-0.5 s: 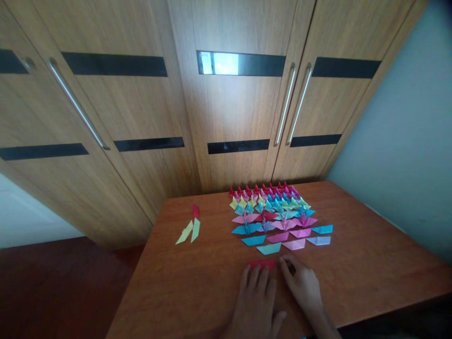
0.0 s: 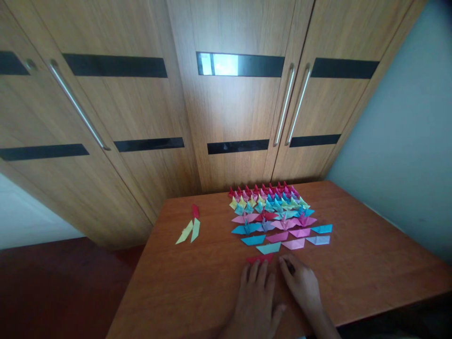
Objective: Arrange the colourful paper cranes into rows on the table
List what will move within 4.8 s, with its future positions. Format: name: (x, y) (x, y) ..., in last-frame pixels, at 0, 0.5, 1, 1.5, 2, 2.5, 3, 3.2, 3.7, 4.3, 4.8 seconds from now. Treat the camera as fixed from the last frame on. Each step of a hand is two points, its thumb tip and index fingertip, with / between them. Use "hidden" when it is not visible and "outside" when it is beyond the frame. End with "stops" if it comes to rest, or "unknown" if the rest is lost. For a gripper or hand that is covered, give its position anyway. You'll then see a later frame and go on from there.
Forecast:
yellow paper boat: (185, 233) (185, 233) (186, 229) (182, 230) (236, 259) (251, 278) (290, 261) (287, 259) stops
left hand: (287, 310)/(277, 272) (238, 261)/(238, 244) (186, 233)/(184, 228) (183, 233)/(182, 230) (236, 260)/(233, 259) (249, 275)/(252, 276) (245, 271)/(247, 273) (245, 272)/(247, 272) (245, 271)/(247, 272) (197, 232)/(193, 231) (197, 233)/(195, 232)
right hand: (283, 260)/(280, 263) (283, 260)/(281, 263) (283, 260)/(280, 262) (283, 260)/(280, 262) (266, 263)/(262, 264) (256, 272)/(257, 279) (298, 258)/(304, 264) (296, 257)/(303, 263) (295, 255)/(300, 251) (294, 265)/(290, 261) (294, 264)/(291, 262)

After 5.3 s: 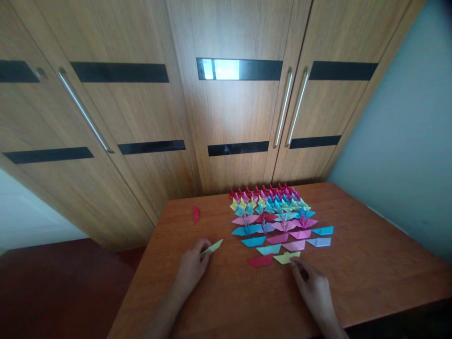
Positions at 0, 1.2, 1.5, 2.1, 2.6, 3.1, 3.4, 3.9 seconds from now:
light green paper boat: (213, 247) (318, 257) (313, 257) stops
red paper boat: (196, 214) (196, 214) (196, 214) (196, 214) (196, 214) (196, 211) (197, 212) (199, 222)
left hand: (210, 252)/(212, 249) (242, 278)/(244, 275) (242, 280)/(245, 279) (242, 280)/(245, 279) (226, 253)/(228, 252) (199, 213)/(194, 214) (200, 214)/(195, 213) (201, 225)/(200, 223)
right hand: (294, 265)/(291, 262) (324, 257)/(327, 267) (320, 257)/(326, 265) (321, 250)/(325, 256) (289, 262)/(290, 264) (267, 272)/(266, 278) stops

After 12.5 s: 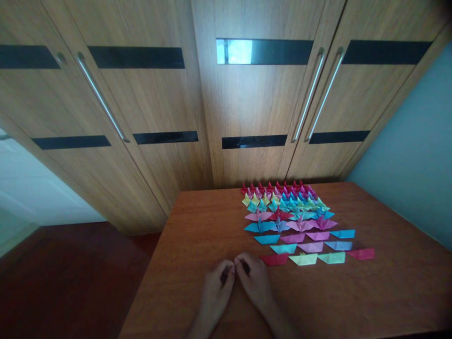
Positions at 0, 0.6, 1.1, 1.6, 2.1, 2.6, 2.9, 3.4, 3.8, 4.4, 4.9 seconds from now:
red paper boat: (274, 260) (274, 260) (274, 260) (274, 260) (274, 260) (274, 260) (274, 260) (274, 260) (257, 276) (231, 302) (231, 312)
yellow paper boat: (304, 260) (304, 260) (304, 260) (304, 260) (304, 260) (304, 260) (304, 260) (304, 260) (297, 258) (270, 266) (237, 276)
light green paper boat: (333, 258) (333, 258) (333, 258) (333, 258) (333, 258) (333, 258) (333, 258) (333, 258) (338, 257) (272, 262) (240, 245)
blue paper boat: (268, 239) (268, 239) (268, 239) (268, 239) (268, 239) (268, 239) (268, 239) (268, 239) (266, 237) (215, 248) (196, 245)
mint paper boat: (284, 249) (284, 249) (284, 249) (284, 249) (284, 249) (284, 249) (284, 249) (284, 249) (286, 248) (230, 282) hidden
magenta paper boat: (293, 238) (293, 238) (293, 238) (293, 238) (293, 238) (293, 238) (293, 238) (293, 238) (293, 238) (232, 264) (212, 257)
light pink paper boat: (311, 248) (311, 248) (311, 248) (311, 248) (311, 248) (311, 248) (311, 248) (311, 248) (290, 251) (255, 258) (230, 247)
left hand: (235, 268)/(241, 270) (235, 270)/(241, 270) (234, 270)/(241, 269) (233, 271)/(240, 270) (234, 270)/(241, 270) (235, 270)/(241, 270) (234, 270)/(241, 271) (240, 271)/(247, 267) (293, 275)/(291, 252) (226, 278)/(230, 257) (234, 279)/(239, 253)
right hand: (239, 261)/(235, 269) (239, 261)/(236, 269) (239, 262)/(235, 268) (239, 262)/(236, 269) (239, 262)/(236, 269) (239, 262)/(236, 269) (240, 262)/(235, 268) (261, 258)/(255, 256) (298, 260)/(293, 243) (241, 293)/(231, 266) (276, 251)/(269, 238)

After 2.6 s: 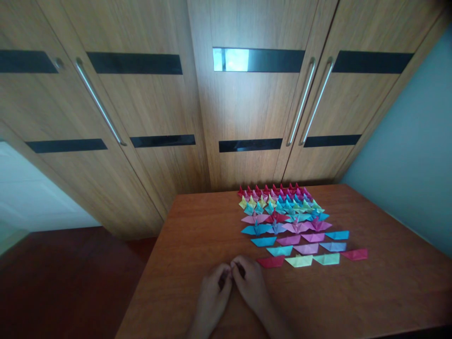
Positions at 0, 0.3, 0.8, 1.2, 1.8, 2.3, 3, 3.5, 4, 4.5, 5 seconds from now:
red paper boat: (271, 262) (271, 262) (271, 262) (254, 279) (227, 306) (227, 317) (221, 249) (223, 239) (206, 215) (204, 216) (202, 217)
yellow paper boat: (299, 261) (299, 261) (299, 261) (292, 260) (265, 268) (233, 278) (228, 232) (219, 225) stops
light green paper boat: (328, 259) (328, 259) (328, 259) (332, 258) (268, 265) (237, 248) (226, 213) stops
red paper boat: (356, 254) (356, 254) (356, 254) (356, 254) (356, 254) (356, 254) (361, 264) (247, 256) (219, 239) (219, 247) (219, 247)
blue paper boat: (264, 242) (264, 242) (264, 242) (262, 240) (211, 252) (192, 249) (187, 239) (187, 228) (187, 218) (187, 209) (190, 212)
mint paper boat: (280, 250) (280, 250) (280, 250) (282, 251) (227, 286) hidden hidden (206, 208) stops
magenta paper boat: (289, 240) (289, 240) (289, 240) (289, 240) (229, 267) (209, 261) (205, 223) (211, 200) stops
light pink paper boat: (307, 249) (307, 249) (307, 249) (286, 253) (251, 261) (226, 251) (216, 217) (214, 213) stops
magenta paper boat: (314, 237) (314, 237) (314, 237) (314, 237) (314, 237) (314, 237) (307, 251) (206, 279) (200, 236) (194, 238) (187, 240)
blue paper boat: (338, 235) (338, 235) (338, 235) (338, 235) (338, 235) (338, 235) (337, 246) (230, 246) (207, 232) stops
lavender paper boat: (334, 247) (334, 247) (334, 247) (334, 247) (334, 247) (334, 247) (322, 258) (228, 280) (208, 253) stops
left hand: (231, 273)/(238, 273) (231, 274)/(238, 274) (237, 274)/(243, 270) (289, 278)/(286, 255) (222, 281)/(227, 261) (231, 283)/(236, 256) (226, 235)/(224, 219) (203, 245)/(202, 229) (204, 237)/(201, 222) (217, 217)/(213, 205) (230, 229)/(224, 211)
right hand: (236, 266)/(232, 272) (236, 265)/(232, 272) (257, 261)/(252, 259) (294, 262)/(289, 245) (238, 297)/(227, 269) (272, 254)/(265, 240) (317, 270)/(317, 250) (219, 300)/(216, 265) (229, 244)/(221, 231) (284, 252)/(280, 239) (280, 224)/(289, 210)

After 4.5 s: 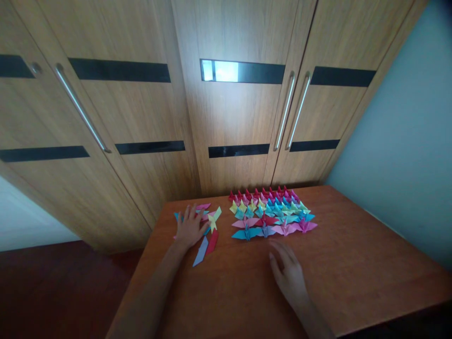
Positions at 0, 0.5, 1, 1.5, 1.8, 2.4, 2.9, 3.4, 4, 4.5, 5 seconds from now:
light pink paper crane: (245, 222) (245, 222) (238, 220) (230, 218) (185, 204) (172, 208) stops
blue paper crane: (246, 233) (246, 233) (256, 231) (234, 231) (190, 216) (180, 218) stops
red paper crane: (266, 220) (266, 220) (258, 222) (238, 220) (197, 209) (187, 206) stops
lavender paper crane: (266, 231) (266, 231) (255, 238) (243, 245) (219, 248) (221, 247) (227, 245) (216, 230) (217, 233) (201, 229) (170, 233)
pink paper crane: (285, 228) (279, 228) (285, 222) (233, 223) (201, 224) (203, 224) hidden hidden hidden hidden hidden
magenta and blue paper cranes: (304, 222) (304, 222) (304, 222) (304, 222) (304, 222) (304, 222) (301, 222) (296, 222) (286, 228) (246, 228) (198, 213)
left hand: (208, 223)/(204, 212) (221, 236)/(214, 217) (252, 229)/(252, 220) (226, 227)/(232, 224) (184, 211)/(189, 210) (203, 232)/(202, 220) (225, 243)/(219, 227) (210, 228)/(213, 220) (220, 241)/(218, 226) (197, 226)/(200, 221) (176, 231)/(173, 223)
right hand: (273, 256)/(269, 242) (269, 228)/(278, 213) (264, 223)/(262, 220) (244, 221)/(239, 222) (202, 209)/(200, 210) (244, 223)/(241, 215) (303, 226)/(306, 217) (297, 223)/(297, 215) (290, 226)/(286, 222) (250, 226)/(244, 224) (207, 214)/(205, 207)

